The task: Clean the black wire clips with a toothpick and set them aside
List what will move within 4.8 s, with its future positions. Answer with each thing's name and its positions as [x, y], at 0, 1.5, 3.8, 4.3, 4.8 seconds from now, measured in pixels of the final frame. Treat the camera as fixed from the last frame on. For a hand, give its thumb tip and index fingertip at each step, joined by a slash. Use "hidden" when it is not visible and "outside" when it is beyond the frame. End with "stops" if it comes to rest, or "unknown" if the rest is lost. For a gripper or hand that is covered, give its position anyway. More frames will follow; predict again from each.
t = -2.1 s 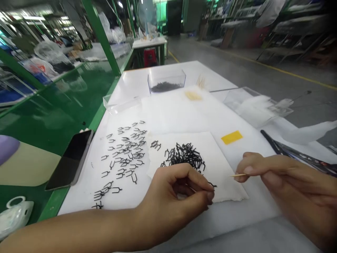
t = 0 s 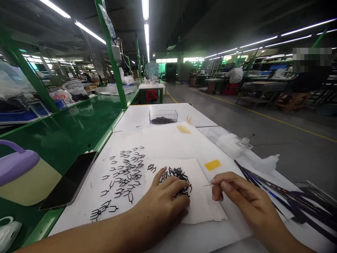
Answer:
wooden toothpick: [220, 183] [223, 184] hidden hidden [208, 211]
left hand: [185, 204]/[187, 206] [171, 184]/[173, 177] [212, 231]/[198, 220] [200, 218]/[200, 216] [196, 240]/[212, 227]

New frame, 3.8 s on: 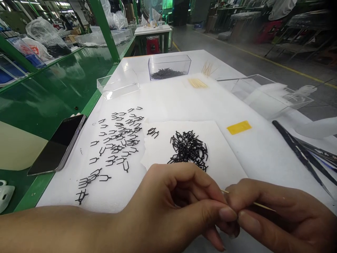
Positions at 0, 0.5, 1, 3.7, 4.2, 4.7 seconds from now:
wooden toothpick: hidden hidden [259, 206] hidden hidden [291, 110]
black wire clip: hidden [227, 210] hidden [240, 222] [240, 225] [209, 177]
left hand: [267, 242]/[232, 214] [237, 212]/[238, 209] [229, 250]/[275, 241] [222, 220]/[244, 240] [231, 227]/[252, 239] [200, 175]/[211, 179]

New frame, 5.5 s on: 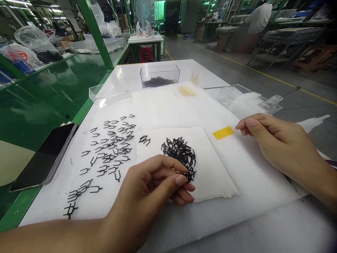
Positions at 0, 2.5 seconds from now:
black wire clip: [187, 180] [192, 191]
left hand: [187, 172]/[189, 175] [194, 181]/[193, 191]

